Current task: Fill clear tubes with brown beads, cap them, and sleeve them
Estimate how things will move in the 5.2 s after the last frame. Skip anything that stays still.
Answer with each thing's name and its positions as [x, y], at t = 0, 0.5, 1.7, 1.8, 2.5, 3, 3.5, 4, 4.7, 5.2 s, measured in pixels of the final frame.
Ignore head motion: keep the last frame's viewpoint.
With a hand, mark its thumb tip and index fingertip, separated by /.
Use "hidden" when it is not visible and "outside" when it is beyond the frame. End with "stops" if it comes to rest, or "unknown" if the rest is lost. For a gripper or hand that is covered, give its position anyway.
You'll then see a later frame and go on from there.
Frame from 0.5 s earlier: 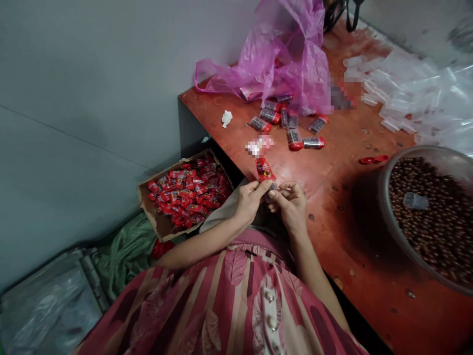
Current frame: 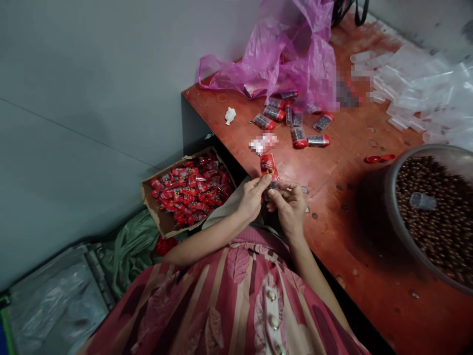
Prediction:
red-capped tube of brown beads: [272, 181] [269, 185] [275, 186] [273, 186] [281, 193] [308, 186] [312, 188] [310, 186] [313, 192] [303, 191]
red printed plastic sleeve: [269, 169] [264, 170] [274, 168] [271, 168] [276, 170] [284, 170] [328, 177] [287, 178] [277, 170] [289, 174]
left hand: [272, 175]/[274, 185] [273, 178]/[275, 183] [267, 175]/[268, 174] [270, 174]/[272, 178] [279, 167]/[272, 180] [290, 172]/[285, 167] [270, 174]/[273, 175] [288, 170]/[285, 176] [274, 160]/[275, 165] [288, 164]/[285, 169]
right hand: [271, 190]/[282, 188] [268, 196]/[278, 193] [276, 190]/[284, 185] [275, 191]/[282, 185] [281, 189]/[283, 181] [314, 181]/[316, 173] [333, 170]/[340, 166] [309, 180]/[307, 169] [316, 197]/[323, 197] [305, 199]/[313, 201]

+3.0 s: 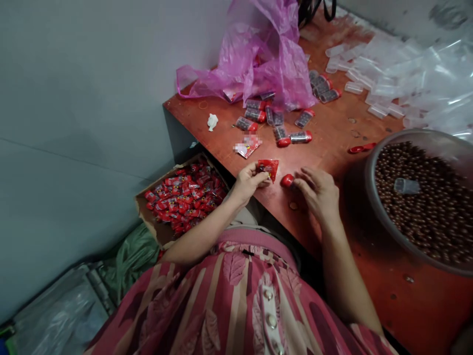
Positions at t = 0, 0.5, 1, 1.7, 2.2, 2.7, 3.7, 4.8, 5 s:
red-capped tube of brown beads: [292, 183] [295, 185] [293, 183] [298, 189] [286, 189] [285, 189] [285, 183] [261, 174] [215, 175]
red printed plastic sleeve: [267, 171] [308, 174] [269, 178] [261, 171] [271, 174] [274, 172] [280, 175] [259, 171] [214, 172]
left hand: [272, 172]/[268, 167] [254, 176]/[258, 176] [268, 171]/[268, 176] [257, 162]/[259, 167] [269, 165]/[268, 170] [272, 162]/[272, 167] [287, 175]/[284, 177] [254, 167]/[264, 171] [204, 176]/[225, 173]
right hand: [297, 178]/[300, 170] [312, 166]/[319, 162] [292, 177]/[289, 167] [301, 194]/[309, 193] [289, 198]/[298, 198] [288, 198]/[297, 197] [289, 191]/[292, 185] [285, 183]/[282, 177] [282, 184]/[280, 180]

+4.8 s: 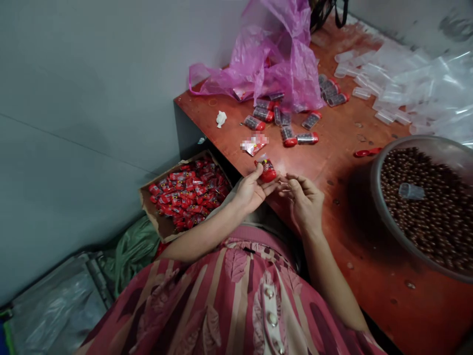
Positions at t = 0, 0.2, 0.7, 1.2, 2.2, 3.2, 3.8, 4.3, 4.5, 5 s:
red-capped tube of brown beads: [267, 171] [222, 169] hidden hidden hidden hidden hidden hidden hidden hidden
red printed plastic sleeve: [265, 168] [221, 167] hidden hidden hidden hidden hidden hidden hidden hidden
red-capped tube of brown beads: [288, 136] [288, 136] [288, 136] [288, 136] [286, 142] [279, 174] [280, 174] [282, 171] [273, 170] hidden
red printed plastic sleeve: [254, 144] [254, 144] [254, 144] [262, 136] [251, 156] [273, 151] [279, 153] [282, 155] [273, 156] hidden
left hand: [261, 164]/[270, 168] [210, 170]/[232, 168] [252, 147]/[253, 135] [261, 149]/[264, 142] [250, 153]/[248, 159] [280, 156]/[276, 160] [287, 159]/[282, 167] [292, 166]/[286, 174] [283, 163]/[279, 170] [224, 173]/[240, 177]
right hand: [291, 180]/[287, 175] [287, 181]/[286, 177] [273, 177]/[272, 174] [267, 141]/[274, 134] [290, 148]/[292, 143] [276, 181]/[284, 179] [283, 177]/[285, 179] [281, 176]/[286, 175] [279, 181]/[283, 172] [269, 175]/[273, 175]

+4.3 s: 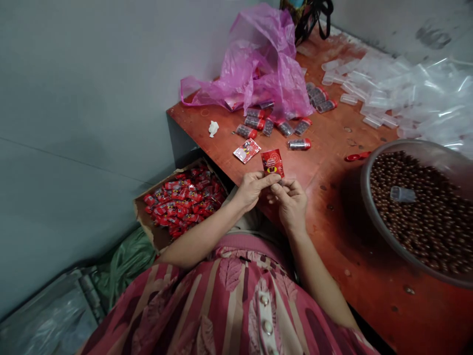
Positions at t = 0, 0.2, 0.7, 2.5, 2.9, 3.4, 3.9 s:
red-capped tube of brown beads: [299, 144] [299, 144] [299, 144] [286, 145] [266, 178] stops
red printed plastic sleeve: [247, 151] [247, 151] [247, 151] [246, 166] [250, 166] [256, 162] [260, 162]
left hand: [282, 176]/[277, 183] [273, 174]/[270, 180] [216, 184]/[234, 187] [245, 158]/[245, 163] [248, 156]/[249, 161] [265, 164]/[264, 168] [265, 163]/[272, 171]
right hand: [273, 185]/[279, 184] [271, 190]/[275, 181] [261, 184]/[266, 184] [281, 152]/[285, 151] [264, 187]/[268, 181] stops

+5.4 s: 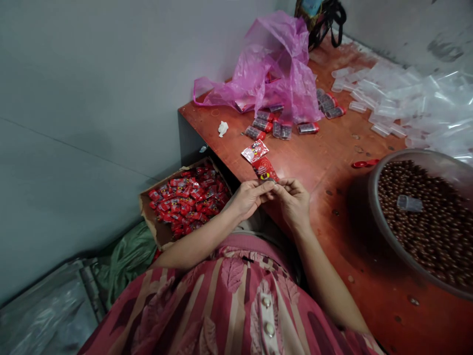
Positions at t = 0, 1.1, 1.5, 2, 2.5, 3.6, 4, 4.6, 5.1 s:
red-capped tube of brown beads: [307, 127] [307, 127] [307, 127] [306, 124] hidden [276, 175] stops
red printed plastic sleeve: [255, 151] [260, 145] [261, 173] [255, 161] [244, 155] [271, 156] [270, 157] [270, 158] [268, 161]
left hand: [274, 183]/[273, 187] [263, 162]/[267, 157] [263, 170]/[261, 177] [257, 163]/[255, 170] [245, 154]/[245, 160] [280, 165]/[277, 170] [279, 165]/[277, 169] [279, 167]/[278, 172] [281, 172]/[282, 176]
right hand: [272, 186]/[277, 185] [266, 155]/[275, 149] [266, 163]/[265, 156] [298, 122]/[302, 135] unknown

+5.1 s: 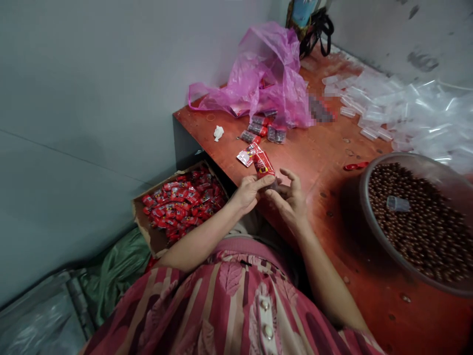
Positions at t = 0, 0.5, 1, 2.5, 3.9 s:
red printed plastic sleeve: [264, 166] [267, 167] [268, 166] [264, 179] hidden
left hand: [276, 176]/[277, 179] [275, 176]/[277, 179] [272, 174]/[276, 184] [278, 192]/[281, 191] [251, 156]/[253, 151]
right hand: [268, 192]/[278, 171] [267, 192]/[279, 174] [271, 188]/[284, 174] [266, 200]/[278, 176] [263, 182]/[264, 178]

